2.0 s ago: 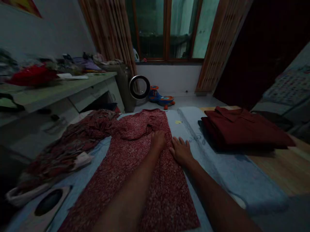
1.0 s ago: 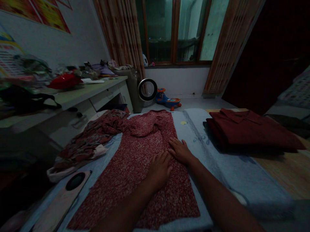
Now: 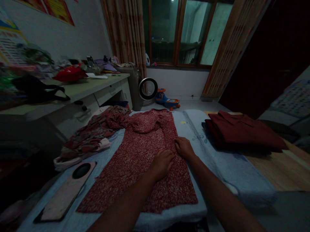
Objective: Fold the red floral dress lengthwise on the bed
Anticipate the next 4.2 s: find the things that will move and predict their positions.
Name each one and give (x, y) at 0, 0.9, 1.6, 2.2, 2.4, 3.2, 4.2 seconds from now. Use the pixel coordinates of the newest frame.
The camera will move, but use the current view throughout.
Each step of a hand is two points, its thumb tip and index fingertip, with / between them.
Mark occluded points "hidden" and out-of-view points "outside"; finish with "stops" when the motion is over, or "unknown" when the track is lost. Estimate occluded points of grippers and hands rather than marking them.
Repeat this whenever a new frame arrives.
left hand: (172, 163)/(176, 157) (172, 163)/(176, 158) (171, 163)/(175, 158) (170, 163)/(174, 162) stops
right hand: (176, 143)/(174, 140) (180, 149)/(177, 144) (179, 155)/(174, 149) (177, 161)/(173, 155) (177, 162)/(174, 155) (177, 163)/(173, 161) (178, 170)/(176, 160)

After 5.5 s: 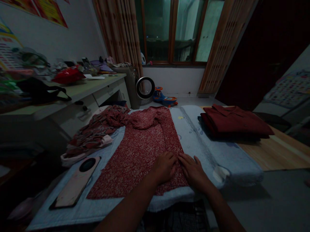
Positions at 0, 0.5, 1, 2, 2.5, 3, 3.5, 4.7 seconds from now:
left hand: (175, 166)/(177, 162) (177, 178)/(178, 164) (175, 182)/(177, 164) (176, 183)/(177, 164) (176, 183)/(177, 164) (173, 165)/(177, 160) (176, 170)/(178, 160) (175, 168)/(177, 161)
right hand: (185, 167)/(177, 158) (180, 175)/(178, 158) (189, 176)/(184, 161) (189, 175)/(184, 161) (190, 176)/(184, 162) (185, 172)/(180, 163) (192, 179)/(186, 176) (189, 173)/(185, 173)

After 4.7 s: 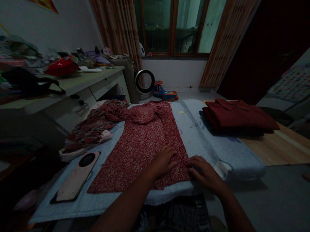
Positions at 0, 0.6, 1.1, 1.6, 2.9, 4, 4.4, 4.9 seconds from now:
left hand: (176, 163)/(178, 156) (176, 163)/(178, 156) (176, 164)/(177, 156) (182, 149)/(185, 147) (183, 152)/(186, 147) stops
right hand: (190, 168)/(186, 168) (193, 175)/(192, 181) (186, 164)/(181, 160) (198, 183)/(191, 181) (202, 182)/(193, 179) (204, 180)/(194, 179) (190, 152)/(182, 144) (184, 145)/(177, 142)

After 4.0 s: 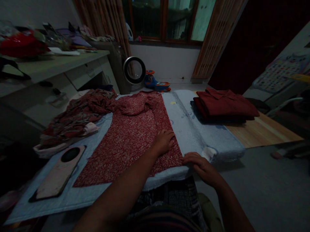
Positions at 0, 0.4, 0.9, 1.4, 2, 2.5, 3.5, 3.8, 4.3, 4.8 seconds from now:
right hand: (192, 165)/(183, 164) (180, 140)/(172, 133) (174, 134)/(168, 131) (174, 135)/(169, 132) (175, 144)/(174, 133) (180, 151)/(177, 134) (168, 121)/(171, 118) (167, 120)/(171, 118) (169, 114)/(171, 115) (168, 117)/(165, 116)

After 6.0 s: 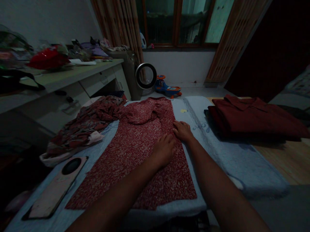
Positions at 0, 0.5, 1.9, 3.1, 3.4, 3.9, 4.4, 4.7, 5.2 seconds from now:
left hand: (174, 149)/(176, 142) (166, 134)/(167, 132) (176, 136)/(178, 132) (176, 149)/(180, 142) (176, 149)/(180, 142) (177, 149)/(181, 142) (186, 178)/(191, 163) (188, 193)/(193, 176) (189, 214)/(197, 194)
right hand: (174, 129)/(173, 123) (173, 129)/(172, 123) (176, 147)/(181, 131) (185, 176)/(179, 161) (187, 187)/(181, 169) (190, 200)/(184, 176) (186, 155)/(177, 148) (175, 144)/(169, 138) (175, 145)/(170, 138)

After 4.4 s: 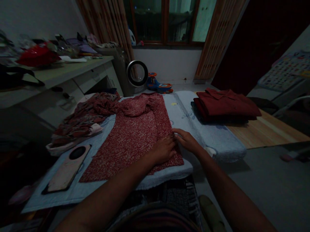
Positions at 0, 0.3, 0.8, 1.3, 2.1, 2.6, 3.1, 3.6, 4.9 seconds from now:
left hand: (176, 153)/(180, 142) (178, 162)/(181, 151) (178, 174)/(184, 162) (176, 170)/(183, 159) (179, 171)/(186, 166) (175, 168)/(183, 159) (178, 159)/(185, 157) (179, 173)/(188, 164) (166, 155)/(169, 153)
right hand: (175, 135)/(169, 131) (167, 130)/(162, 126) (167, 131)/(163, 126) (165, 133)/(163, 126) stops

